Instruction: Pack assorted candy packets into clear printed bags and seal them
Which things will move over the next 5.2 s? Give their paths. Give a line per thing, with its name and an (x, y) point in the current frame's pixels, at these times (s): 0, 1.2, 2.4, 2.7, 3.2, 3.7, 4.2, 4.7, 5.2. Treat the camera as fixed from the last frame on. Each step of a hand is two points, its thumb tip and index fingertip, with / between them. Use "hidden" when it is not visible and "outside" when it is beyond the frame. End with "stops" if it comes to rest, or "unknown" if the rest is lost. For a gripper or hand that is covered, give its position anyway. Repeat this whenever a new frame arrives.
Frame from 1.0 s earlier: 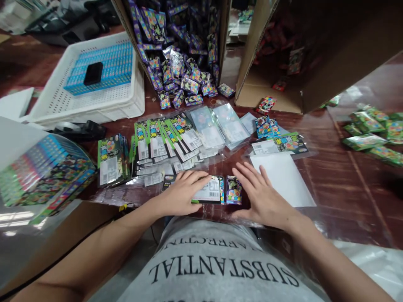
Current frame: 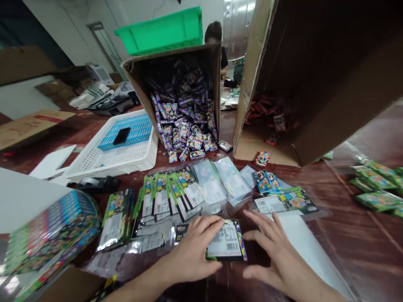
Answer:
clear printed candy bag: (211, 239) (209, 226) (209, 226) (209, 226) (209, 226) (208, 243) (203, 250) (233, 232) (235, 266)
red candy packet: hidden (327, 201) (254, 279) (248, 289) (252, 296) (259, 275) (236, 264) hidden hidden
green candy packet: hidden hidden (330, 293) (277, 300) outside (282, 278) (248, 266) hidden hidden
left hand: (216, 267)/(227, 224) (279, 157)/(283, 151) (241, 301)/(260, 259) outside/(253, 266) outside/(253, 255) (210, 277)/(219, 234) (205, 282)/(215, 243) (236, 275)/(221, 221) (236, 239)/(235, 218)
right hand: (247, 275)/(242, 237) (322, 207)/(323, 180) outside/(320, 271) outside outside/(255, 268) outside/(263, 249) (253, 297)/(240, 238) (253, 263)/(251, 227) (252, 238)/(245, 225)

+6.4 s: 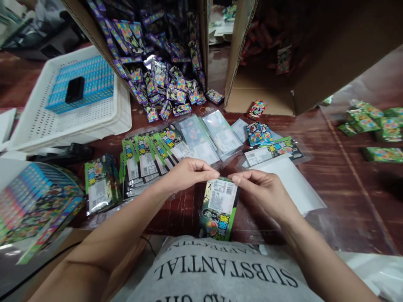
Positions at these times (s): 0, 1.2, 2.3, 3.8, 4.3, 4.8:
clear printed candy bag: (219, 210) (235, 204) (235, 204) (235, 204) (226, 214) (220, 227)
white sticker sheet: (295, 186) (335, 218) (297, 200) (323, 209) (308, 231) (308, 231)
left hand: (219, 177)/(218, 177) (281, 181)/(283, 147) (291, 169)/(281, 169) (294, 207)/(295, 195) (224, 169)/(224, 171) (221, 186)/(222, 185)
right hand: (234, 180)/(231, 180) (313, 175)/(308, 163) (317, 178)/(313, 182) (334, 183)/(338, 166) (284, 185)/(287, 163) (257, 179)/(260, 154)

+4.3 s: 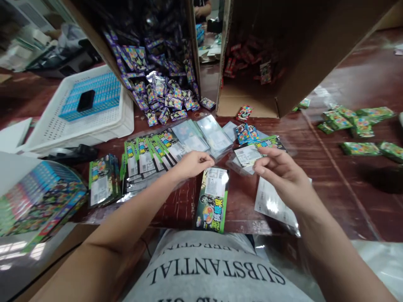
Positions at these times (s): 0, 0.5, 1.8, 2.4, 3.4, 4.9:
clear printed candy bag: (212, 200) (203, 204) (187, 164) (203, 204) (203, 208) (84, 180)
left hand: (213, 163)/(214, 166) (208, 175)/(210, 175) (173, 160)/(167, 142) (204, 186)/(197, 167) (207, 177)/(206, 178) (32, 193)/(41, 181)
right hand: (259, 168)/(261, 150) (235, 164)/(238, 144) (238, 178)/(258, 152) (224, 181)/(249, 156) (218, 176)/(231, 150) (100, 150)/(103, 152)

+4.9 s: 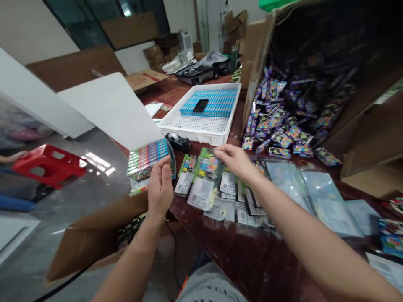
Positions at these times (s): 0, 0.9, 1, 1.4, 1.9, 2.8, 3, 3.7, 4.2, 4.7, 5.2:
clear printed candy bag: hidden (263, 189) (267, 192) (270, 192) (305, 232) (314, 249) (312, 236) (316, 232) (294, 236) (294, 266) (298, 266)
left hand: (174, 167)/(177, 159) (262, 189)/(256, 182) (265, 195)/(260, 189) (288, 200)/(277, 194) (320, 222)/(312, 203) (344, 246)/(345, 239) (336, 236)/(328, 225) (327, 232)/(311, 215) (295, 215)/(287, 206) (294, 236)/(293, 218) (297, 223)/(298, 224)
right hand: (214, 154)/(212, 155) (278, 220)/(277, 204) (282, 211)/(300, 197) (271, 225)/(292, 208) (343, 250)/(353, 228) (345, 236)/(349, 216) (342, 233)/(348, 213) (341, 234)/(324, 226) (305, 270)/(296, 264) (327, 252)/(318, 233) (316, 236)/(309, 231)

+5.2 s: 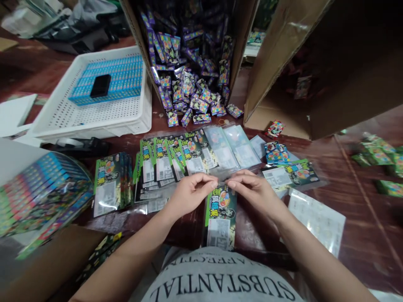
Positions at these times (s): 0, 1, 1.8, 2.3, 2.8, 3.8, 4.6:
clear printed candy bag: (221, 216) (225, 217) (212, 211) (200, 207) (192, 183) (198, 211) hidden
purple candy packet: (234, 111) (234, 111) (313, 141) (284, 165) (253, 191) (241, 218) (248, 203)
blue candy packet: (282, 152) (282, 152) (282, 152) (280, 151) (240, 190) (232, 219) hidden
left hand: (215, 184)/(218, 182) (228, 188)/(237, 187) (212, 179)/(217, 179) (192, 173)/(190, 171) (170, 169)/(167, 166) (173, 196)/(173, 191) unknown
right hand: (229, 186)/(225, 184) (234, 146)/(230, 138) (306, 138)/(303, 133) (266, 161)/(268, 137) (249, 204)/(239, 179) (236, 247)/(232, 202) (256, 223)/(252, 192)

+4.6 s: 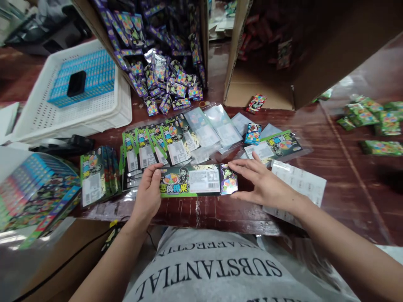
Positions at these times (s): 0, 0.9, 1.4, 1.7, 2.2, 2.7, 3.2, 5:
clear printed candy bag: hidden hidden (199, 163) (200, 164) (197, 164) (196, 165) (187, 170) (182, 186)
green candy packet: hidden hidden (353, 106) (276, 105) (269, 113) (271, 109) (270, 121) (220, 186)
red candy packet: (255, 103) (255, 103) (255, 103) (255, 103) (247, 92) (257, 104) (254, 118) hidden
right hand: (234, 194)/(226, 165) (241, 180)/(274, 129) (337, 111)/(346, 102) (268, 110)/(278, 106) (247, 95)/(244, 92) (271, 111)/(274, 88) (256, 135)/(250, 109) (221, 204)/(215, 169)

